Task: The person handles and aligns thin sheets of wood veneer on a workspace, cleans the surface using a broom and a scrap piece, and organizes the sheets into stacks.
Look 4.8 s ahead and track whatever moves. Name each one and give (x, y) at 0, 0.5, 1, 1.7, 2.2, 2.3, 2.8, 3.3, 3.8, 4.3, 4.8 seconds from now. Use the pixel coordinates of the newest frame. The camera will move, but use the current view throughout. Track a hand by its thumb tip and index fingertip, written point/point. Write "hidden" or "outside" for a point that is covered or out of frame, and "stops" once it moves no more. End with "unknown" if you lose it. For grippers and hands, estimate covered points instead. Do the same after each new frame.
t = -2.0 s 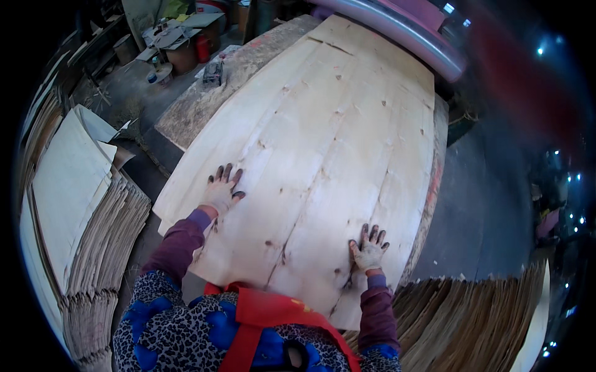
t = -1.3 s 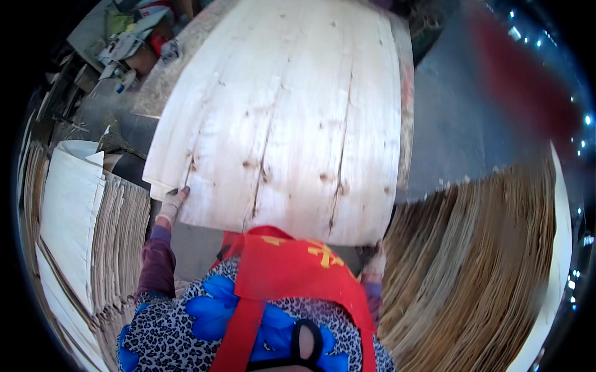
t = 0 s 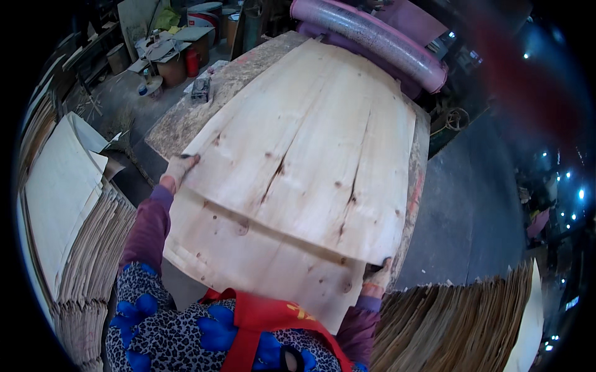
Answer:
veneer sheet with long dark cracks: (317, 139) (320, 131) (330, 113) hidden hidden hidden hidden hidden hidden hidden hidden
veneer sheet with bright pink patch: (265, 260) (265, 260) (265, 260) (265, 260) (300, 198) (305, 194) (309, 187) (301, 181) (305, 172) (318, 134) (355, 113)
left hand: (200, 156)/(198, 160) (197, 139)/(197, 139) (228, 107)/(225, 112) (151, 192)/(136, 187) (153, 212)/(153, 212) (156, 213)/(157, 214) (163, 206)/(165, 212) (175, 202)/(174, 199) (186, 194)/(184, 195) (219, 150)/(220, 149) (172, 167)/(158, 165)
right hand: (391, 259)/(387, 253) (375, 253)/(368, 249) (393, 205)/(386, 208) (387, 306)/(384, 301) (356, 326)/(354, 323) (358, 326)/(354, 324) (381, 323)/(374, 316) (377, 306)/(372, 299) (365, 286)/(364, 284) (382, 235)/(387, 233) (386, 280)/(390, 275)

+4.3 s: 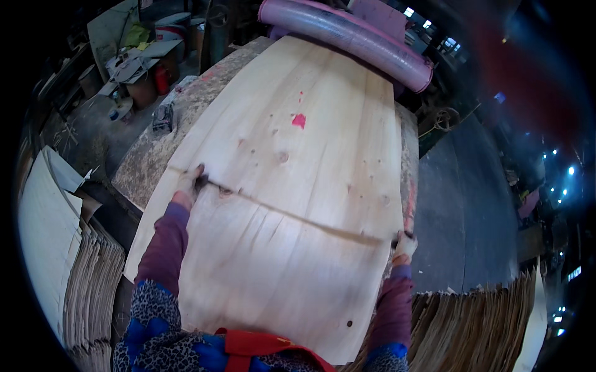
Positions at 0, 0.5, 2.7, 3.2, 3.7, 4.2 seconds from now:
veneer sheet with bright pink patch: (312, 130) (349, 102) hidden hidden hidden hidden
veneer sheet with knot hole and dark spot: (275, 265) (275, 265) (307, 124) hidden hidden hidden
veneer sheet with large knot hole: hidden hidden (286, 257) (286, 257) (294, 226) (306, 216)
left hand: (201, 163)/(202, 163) (150, 191)/(134, 191) (239, 155)/(236, 159) (197, 171)/(198, 169) (151, 259)/(153, 257) (177, 303)/(183, 323)
right hand: (401, 231)/(406, 228) (420, 277)/(421, 271) (419, 210)/(420, 207) (421, 247)/(421, 241) (370, 340)/(371, 337) (408, 341)/(400, 322)

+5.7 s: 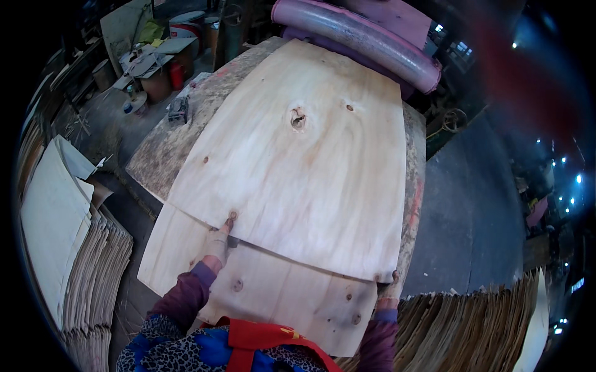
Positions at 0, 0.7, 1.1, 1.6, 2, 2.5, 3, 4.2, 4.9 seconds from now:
veneer sheet with large knot hole: (312, 153) (341, 106) hidden hidden hidden hidden hidden hidden hidden
banded veneer sheet with small knots: (284, 293) (284, 293) (284, 293) (286, 247) (274, 258) (263, 260) (292, 224) (308, 153) (388, 170)
left hand: (231, 219)/(228, 219) (224, 184)/(219, 176) (132, 247)/(114, 251) (130, 256)/(123, 255) (98, 250)/(102, 245) (101, 277)/(94, 262) (97, 248)/(114, 236) (172, 181)/(164, 178) (156, 180)/(143, 175)
right hand: (395, 272)/(388, 267) (408, 283)/(412, 279) (359, 352)/(358, 349) (360, 351)/(365, 351) (347, 349)/(339, 356) (346, 345)/(333, 345) (361, 335)/(355, 326) (372, 269)/(364, 274) (403, 286)/(396, 280)

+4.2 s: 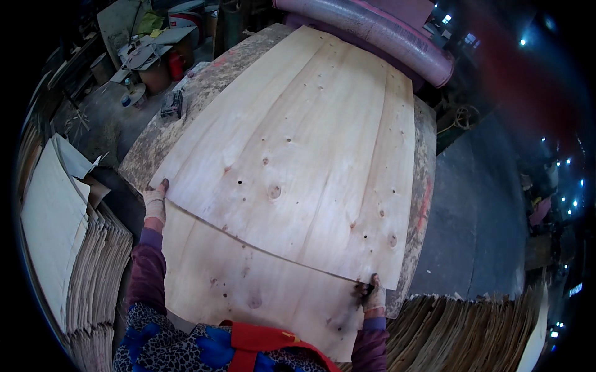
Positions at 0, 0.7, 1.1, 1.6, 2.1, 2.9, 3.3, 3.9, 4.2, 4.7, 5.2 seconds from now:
banded veneer sheet with small knots: (312, 149) (399, 170) hidden hidden hidden hidden hidden hidden hidden hidden hidden
pale veneer sheet with small knots and holes: (261, 284) (261, 284) (261, 284) (301, 255) (304, 270) (313, 238) (313, 195) (314, 142) (341, 113) hidden hidden
veneer sheet with brown knots: hidden hidden hidden hidden hidden hidden (286, 250) (286, 250) (286, 250) (286, 250) (301, 233)
left hand: (165, 181)/(158, 177) (149, 181)/(136, 175) (133, 259)/(120, 253) (219, 325)/(213, 307) outside outside/(291, 337) (203, 296)/(208, 282) (221, 202)/(232, 191) (253, 138)/(257, 128) (169, 246)/(167, 234) (209, 315)/(197, 289)
right hand: (377, 273)/(368, 277) (409, 294)/(402, 287) (357, 353)/(358, 348) (374, 360)/(368, 357) (370, 371)/(370, 358) (341, 371)/(339, 364) (377, 333)/(378, 323) (381, 259)/(378, 255) (420, 205)/(410, 207) (389, 341)/(390, 337) (361, 366)/(364, 366)

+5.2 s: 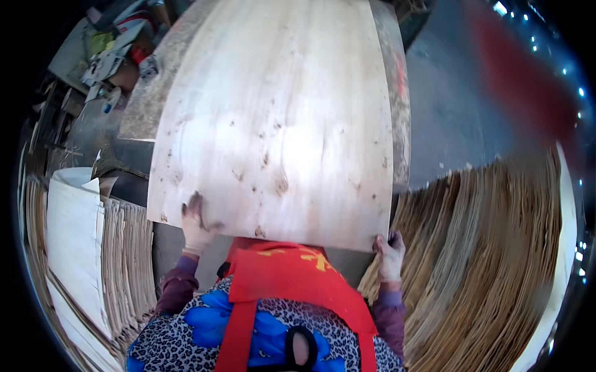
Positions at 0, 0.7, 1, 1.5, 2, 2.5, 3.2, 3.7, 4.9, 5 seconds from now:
veneer sheet with brown knots: (279, 116) (270, 89) (269, 68) (272, 61) (268, 60) (262, 45) (287, 4) (287, 4) hidden hidden
speckled veneer sheet: hidden (266, 202) (266, 202) (266, 202) (266, 202) (266, 202) (266, 202) (274, 92) (297, 95) (295, 101)
left hand: (219, 225)/(202, 198) (211, 202)/(216, 186) (211, 162)/(215, 145) (220, 160)/(220, 135) (218, 155)/(219, 130) (216, 113)/(219, 96) (152, 175)/(128, 176) (146, 196)/(148, 195) (188, 152)/(196, 149) (184, 155)/(197, 148)
right hand: (379, 236)/(384, 238) (390, 207)/(389, 210) (392, 177)/(388, 178) (384, 167)/(381, 168) (391, 165)/(386, 164) (389, 128)/(388, 127) (394, 194)/(403, 190) (401, 194)/(399, 188) (411, 172)/(421, 168) (385, 193)/(391, 187)

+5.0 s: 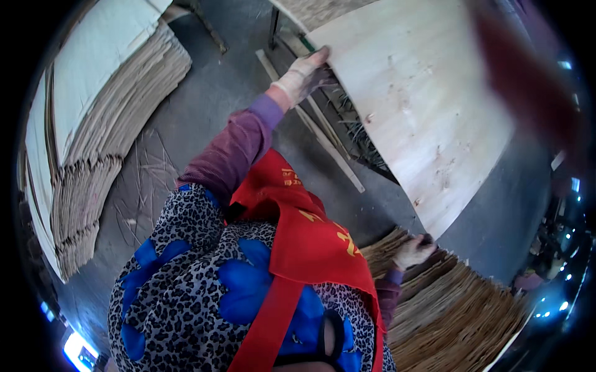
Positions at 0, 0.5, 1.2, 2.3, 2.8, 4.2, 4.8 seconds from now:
speckled veneer sheet: (424, 102) (392, 59) hidden (464, 117) stops
straw hand broom with blue grip: hidden (320, 76) (385, 88) (252, 42) outside outside outside
left hand: (328, 52)/(338, 56) (382, 147)/(390, 115) (263, 136)/(268, 128) (217, 75)/(219, 73) outside outside outside
right hand: (421, 235)/(428, 235) (322, 186)/(324, 178) (380, 135)/(392, 139) (297, 208)/(303, 209) (311, 71)/(333, 64) outside outside

